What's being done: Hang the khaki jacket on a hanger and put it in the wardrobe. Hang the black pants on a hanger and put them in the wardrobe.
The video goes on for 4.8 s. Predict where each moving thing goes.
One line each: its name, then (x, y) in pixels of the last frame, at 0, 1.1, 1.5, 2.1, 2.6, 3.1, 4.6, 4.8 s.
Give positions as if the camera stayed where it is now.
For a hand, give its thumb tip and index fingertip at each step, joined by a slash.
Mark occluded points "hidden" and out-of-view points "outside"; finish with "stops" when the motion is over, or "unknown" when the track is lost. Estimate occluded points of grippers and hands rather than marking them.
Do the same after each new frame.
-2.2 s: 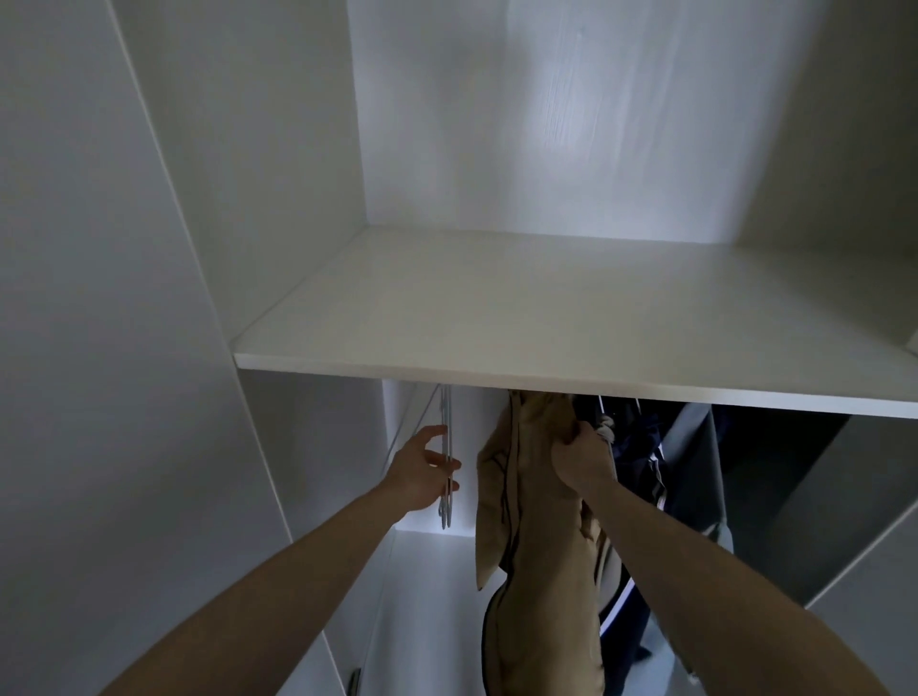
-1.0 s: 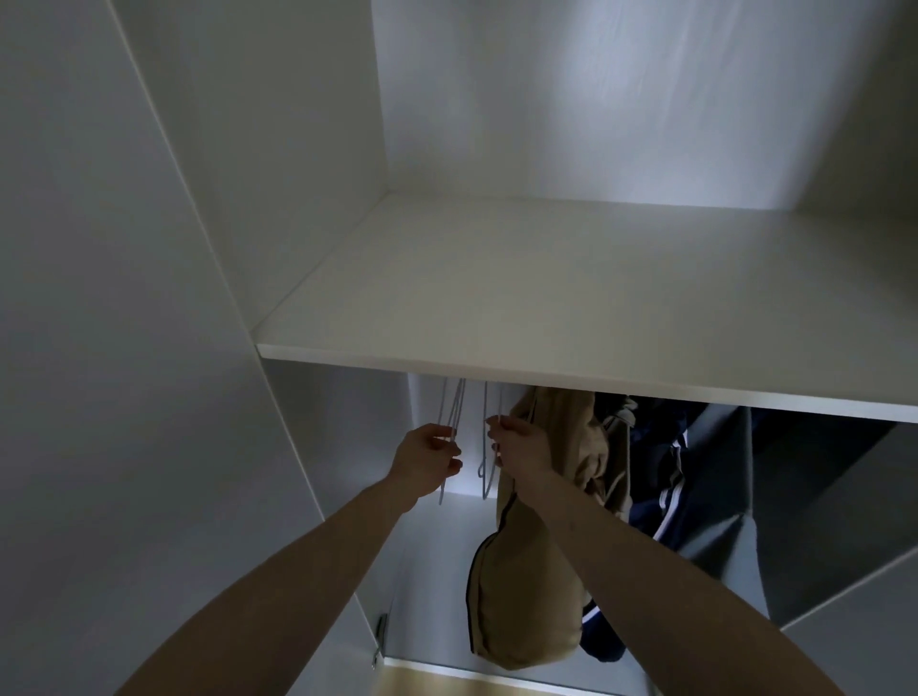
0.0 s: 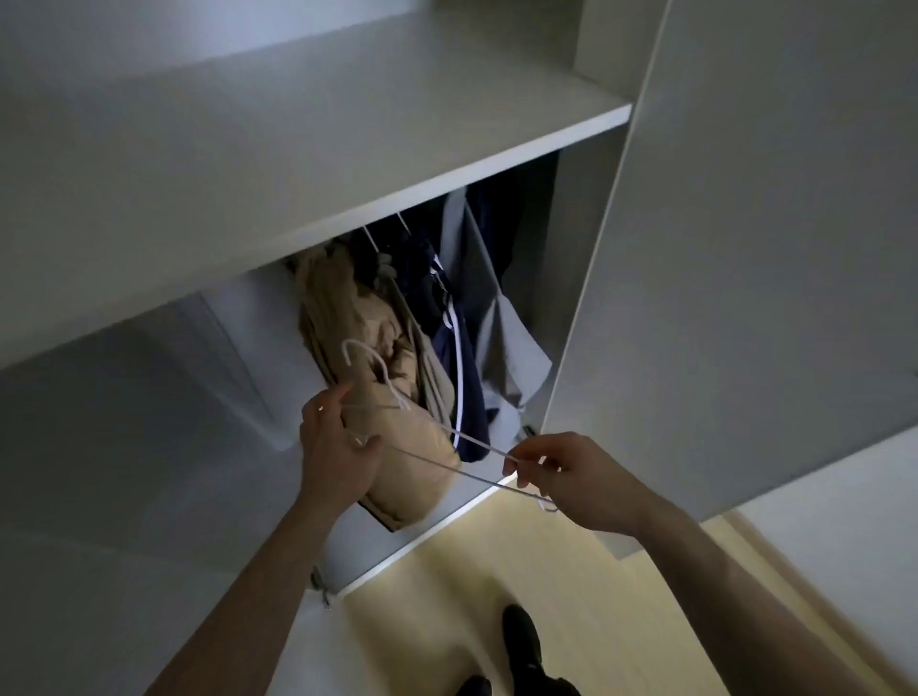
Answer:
white wire hanger: (427, 438) outside hidden hidden hidden hidden hidden hidden
left hand: (379, 441)/(357, 392) outside unknown

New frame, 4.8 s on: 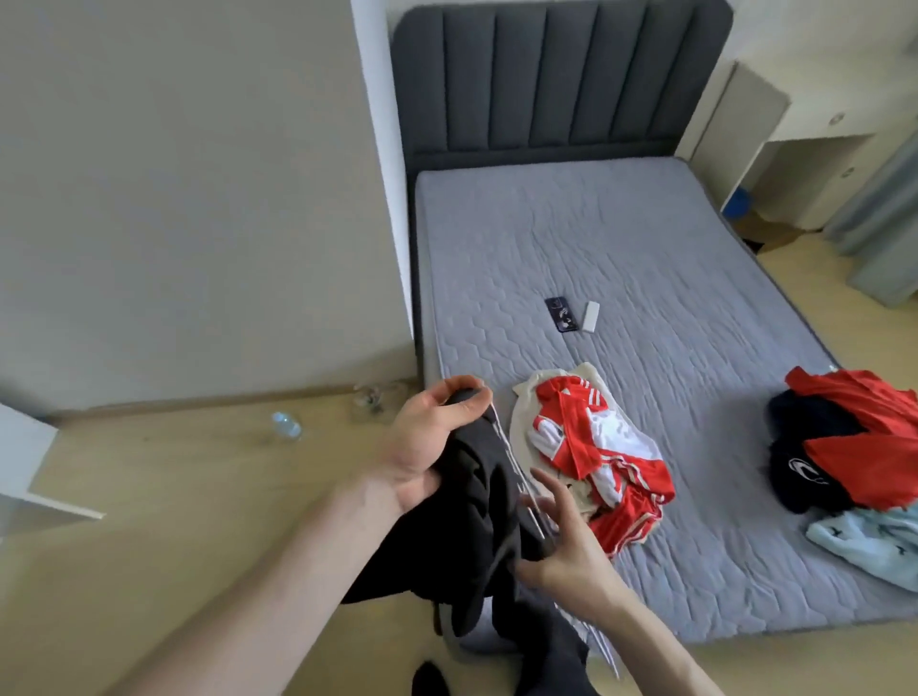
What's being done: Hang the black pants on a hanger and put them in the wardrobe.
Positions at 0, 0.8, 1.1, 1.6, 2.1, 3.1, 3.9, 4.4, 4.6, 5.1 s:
white wire hanger: (528, 495) (432, 366) (426, 362) (535, 436) (351, 543) (357, 444) (417, 462) (437, 340) (363, 359) (367, 378)
black garment with colorful print: (459, 531) (438, 476) (446, 470) (371, 472) (272, 513) (380, 563) (326, 478) (384, 485) (441, 513) (457, 533)
left hand: (496, 397)/(487, 386) (250, 516)/(262, 516) (405, 616)/(356, 523) (162, 410)/(196, 405) (145, 314)/(184, 322) (306, 675)/(281, 506) (114, 409)/(163, 398) (133, 517)/(112, 465) (296, 560)/(283, 531) (368, 511)/(367, 512)
right hand: (510, 572)/(523, 475) (447, 404)/(426, 394) (450, 395)/(445, 426) (491, 416)/(525, 445) (291, 660)/(355, 586) (309, 459)/(342, 470) (431, 520)/(434, 524) (408, 400)/(447, 407) (356, 420)/(384, 420) (367, 440)/(401, 445)

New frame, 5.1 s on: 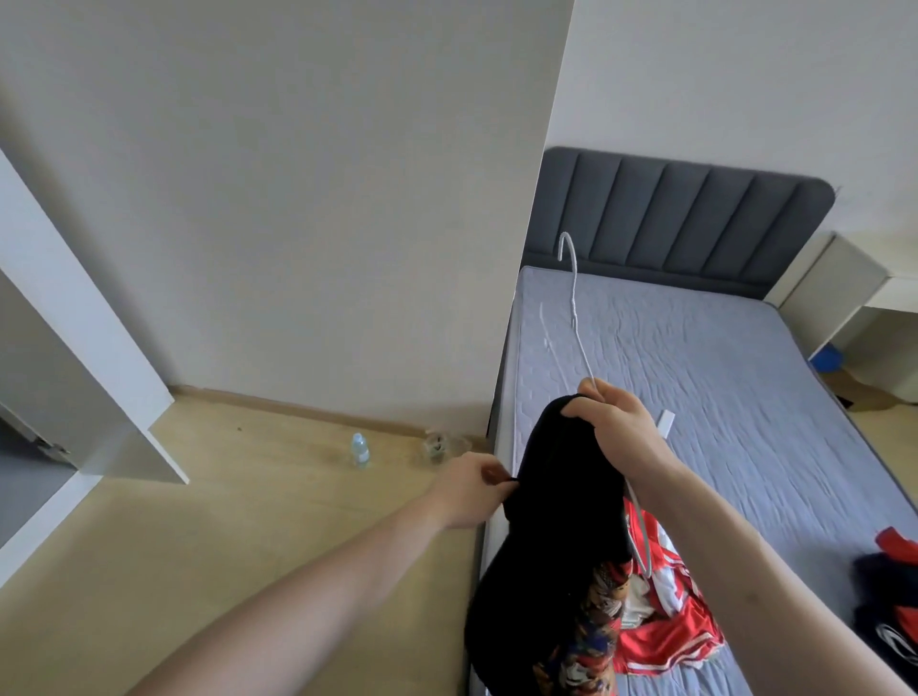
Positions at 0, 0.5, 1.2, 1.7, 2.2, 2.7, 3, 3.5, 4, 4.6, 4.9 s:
white wire hanger: (582, 366) (598, 383) (578, 423) (554, 416) (528, 438) (525, 420) (539, 430) (540, 382) (467, 343) (436, 323) (424, 315)
black garment with colorful print: (552, 552) (512, 557) (503, 564) (402, 540) (386, 515) (443, 502) (459, 501) (422, 499) (421, 482) (446, 477) (449, 481)
left hand: (520, 484)/(512, 488) (515, 480)/(498, 483) (417, 461)/(434, 470) (409, 395)/(410, 418) (378, 376)/(373, 402) (491, 378)/(498, 386) (485, 365)/(473, 389) (483, 344)/(467, 366) (410, 326)/(413, 345) (390, 327)/(344, 347) (385, 321)/(332, 341)
right hand: (563, 411)/(601, 413) (578, 426)/(616, 428) (574, 467)/(610, 459) (603, 433)/(598, 472) (585, 428)/(568, 452) (543, 429)/(544, 467) (560, 443)/(551, 465) (518, 530)/(521, 475) (588, 478)/(582, 449) (650, 429)/(648, 436) (670, 419)/(678, 433)

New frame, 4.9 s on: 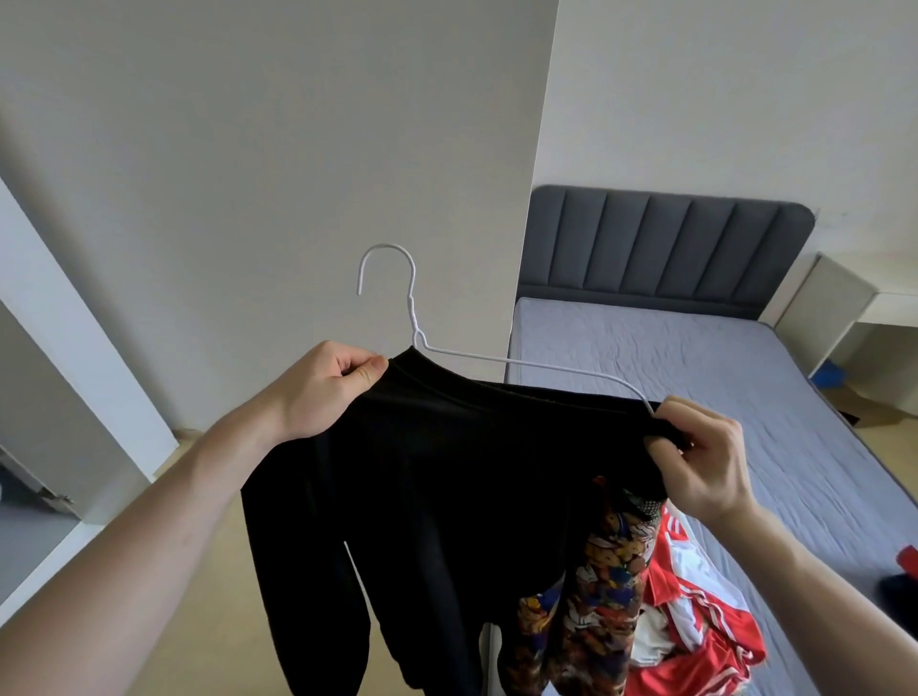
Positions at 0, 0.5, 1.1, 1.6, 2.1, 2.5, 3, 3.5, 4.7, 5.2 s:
white wire hanger: (423, 352) (453, 406) (454, 364) (445, 345) (390, 373) (263, 389) (35, 381) outside outside outside
black garment with colorful print: (452, 509) (461, 536) (436, 473) (435, 478) (410, 526) (350, 519) (101, 508) outside outside outside
left hand: (387, 359)/(338, 380) (408, 414)/(378, 435) (417, 380)/(389, 415) (403, 356)/(364, 389) (352, 394)/(321, 436) (271, 417)/(212, 482) outside outside outside outside
right hand: (660, 440)/(668, 454) (610, 377)/(597, 369) (527, 460)/(497, 411) (521, 372)/(521, 362) (450, 411)/(446, 417) (285, 474)/(288, 484) (184, 384)/(174, 389) outside outside outside

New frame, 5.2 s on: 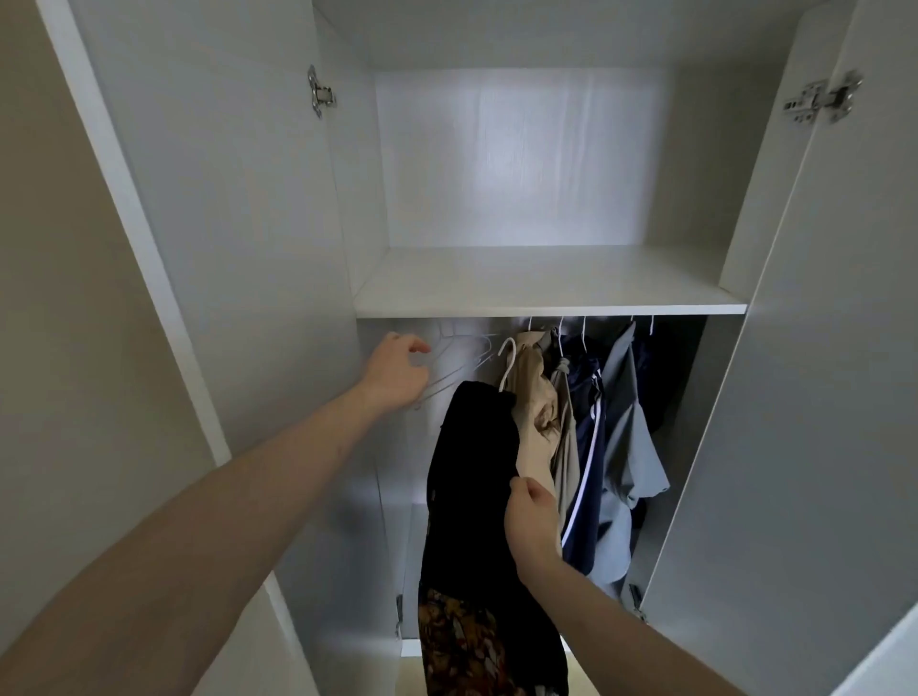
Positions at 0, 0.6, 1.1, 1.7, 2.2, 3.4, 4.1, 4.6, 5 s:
white wire hanger: (505, 376) (511, 337) (515, 327) (517, 324) (518, 322) hidden hidden hidden hidden
black garment with colorful print: (476, 545) (488, 487) (498, 459) (496, 433) (504, 433) (492, 432) stops
white wire hanger: (452, 370) (452, 370) (452, 370) (452, 370) (452, 370) (468, 359) (485, 351) (497, 353) (506, 397)
left hand: (414, 374)/(423, 355) (427, 316)/(431, 297) (452, 301)/(441, 295) (458, 298)/(442, 292) (456, 299)/(439, 293) (459, 298)/(439, 289) (458, 298)/(437, 289) (458, 298)/(437, 293) (453, 322)/(456, 310)
right hand: (518, 490)/(519, 506) (515, 417)/(501, 427) (517, 388)/(507, 398) (524, 354)/(521, 364) (527, 369)/(530, 378) (482, 391)/(486, 393) (490, 371)/(491, 383) (515, 396)/(516, 415) (540, 458)/(531, 476)

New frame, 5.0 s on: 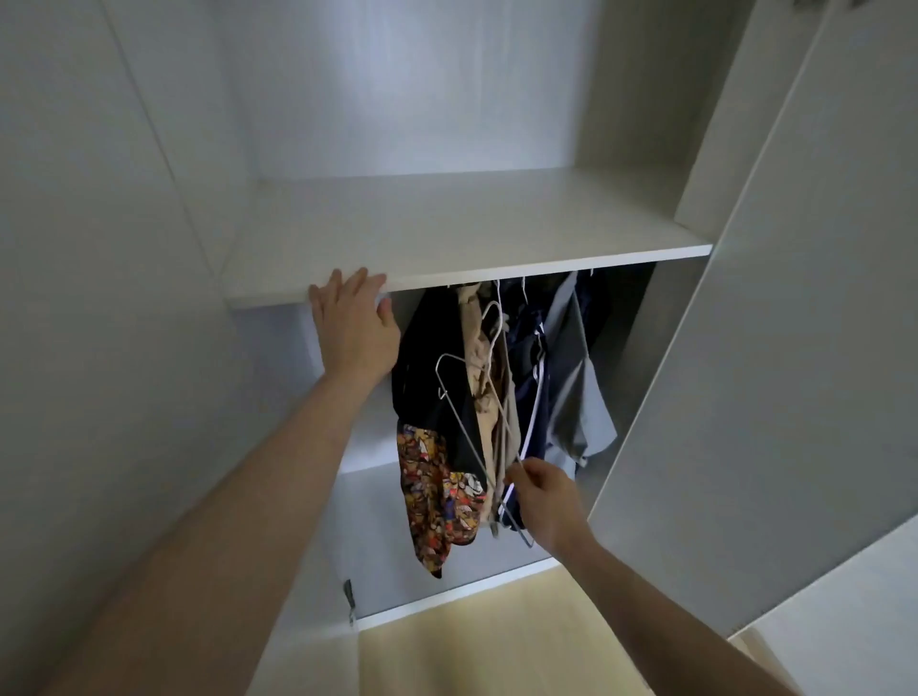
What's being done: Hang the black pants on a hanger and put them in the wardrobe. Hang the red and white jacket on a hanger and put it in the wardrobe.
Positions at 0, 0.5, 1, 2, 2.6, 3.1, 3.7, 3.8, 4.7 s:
white wire hanger: (485, 423) outside hidden hidden hidden hidden hidden hidden hidden
left hand: (382, 302)/(383, 283) (521, 615)/(524, 560) outside unknown
right hand: (517, 467)/(511, 493) outside unknown

